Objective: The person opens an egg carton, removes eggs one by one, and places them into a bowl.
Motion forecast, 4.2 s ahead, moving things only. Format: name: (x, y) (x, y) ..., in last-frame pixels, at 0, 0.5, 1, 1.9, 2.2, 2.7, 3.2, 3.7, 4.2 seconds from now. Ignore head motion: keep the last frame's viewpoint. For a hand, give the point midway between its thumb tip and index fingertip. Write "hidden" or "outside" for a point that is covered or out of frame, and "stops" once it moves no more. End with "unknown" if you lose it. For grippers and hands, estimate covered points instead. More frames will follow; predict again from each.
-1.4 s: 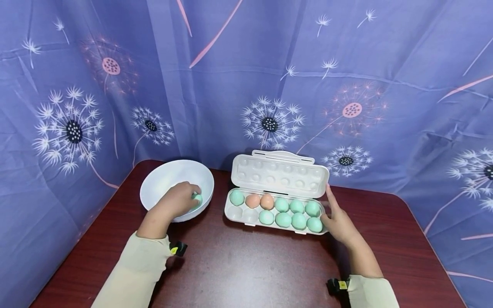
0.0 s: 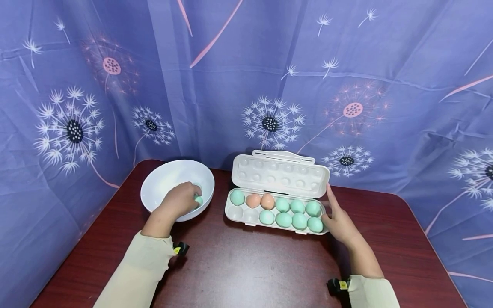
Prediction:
left hand: (200, 200) (200, 198) (205, 188) (223, 185) (229, 190) (236, 193) (242, 196) stops

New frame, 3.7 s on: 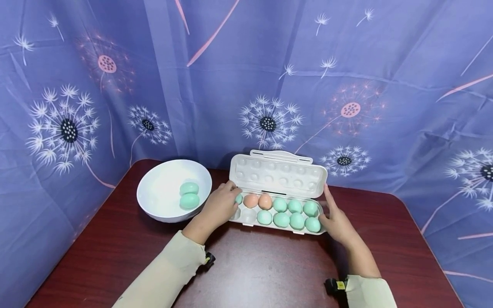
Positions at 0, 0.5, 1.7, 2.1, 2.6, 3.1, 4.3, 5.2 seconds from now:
mint green egg: (236, 198) (236, 198) (237, 199) (238, 197) (238, 191) (223, 179) (197, 175) (200, 185)
left hand: (241, 196) (240, 197) (240, 199) (243, 196) (243, 191) (230, 178) (203, 174) (204, 184)

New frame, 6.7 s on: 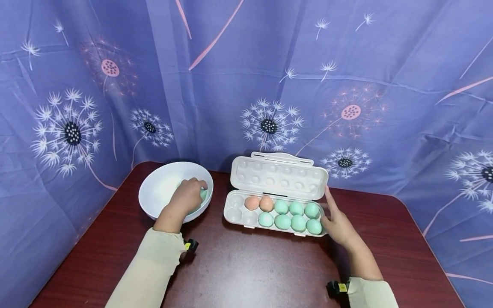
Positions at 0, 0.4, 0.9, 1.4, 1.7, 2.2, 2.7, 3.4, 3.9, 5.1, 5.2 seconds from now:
brown egg: (252, 203) (252, 203) (252, 203) (252, 203) (252, 203) (252, 202) (254, 202) (254, 202) (253, 202) (240, 184) (238, 183)
left hand: (204, 192) (205, 190) (214, 179) (232, 186) (243, 194) (254, 200) (258, 203) (256, 203) (257, 200) (245, 185) (242, 183)

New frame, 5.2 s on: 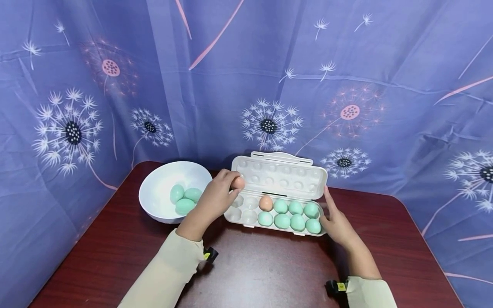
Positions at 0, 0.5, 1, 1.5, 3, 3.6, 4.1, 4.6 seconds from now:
brown egg: (238, 182) (222, 175) (208, 172) (204, 179) (204, 191) (203, 194) hidden hidden
left hand: (242, 182) (227, 174) (212, 171) (207, 178) (207, 190) (207, 192) (206, 191) (216, 178)

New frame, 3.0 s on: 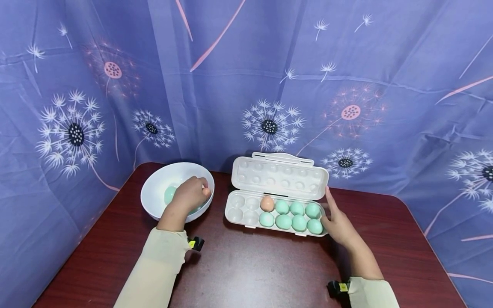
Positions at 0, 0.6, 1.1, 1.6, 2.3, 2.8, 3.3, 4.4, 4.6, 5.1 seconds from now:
brown egg: (205, 192) (205, 194) hidden hidden (194, 198) stops
left hand: (208, 190) (208, 193) (208, 192) (217, 178) (248, 193) (267, 207) (274, 218) (274, 221) (274, 221) (274, 216)

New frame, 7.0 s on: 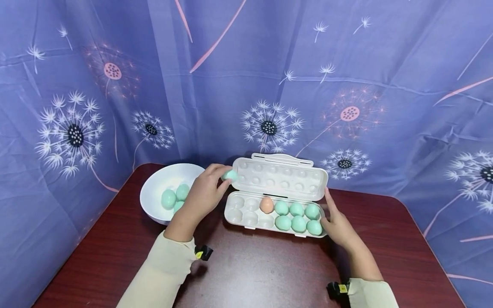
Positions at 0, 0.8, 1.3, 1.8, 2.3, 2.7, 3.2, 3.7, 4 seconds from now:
mint green egg: (230, 175) (210, 172) (202, 183) (201, 196) (202, 199) (201, 201) (201, 203) stops
left hand: (234, 174) (214, 168) (206, 179) (207, 191) (207, 194) (206, 198) (206, 197) (209, 191) (214, 180)

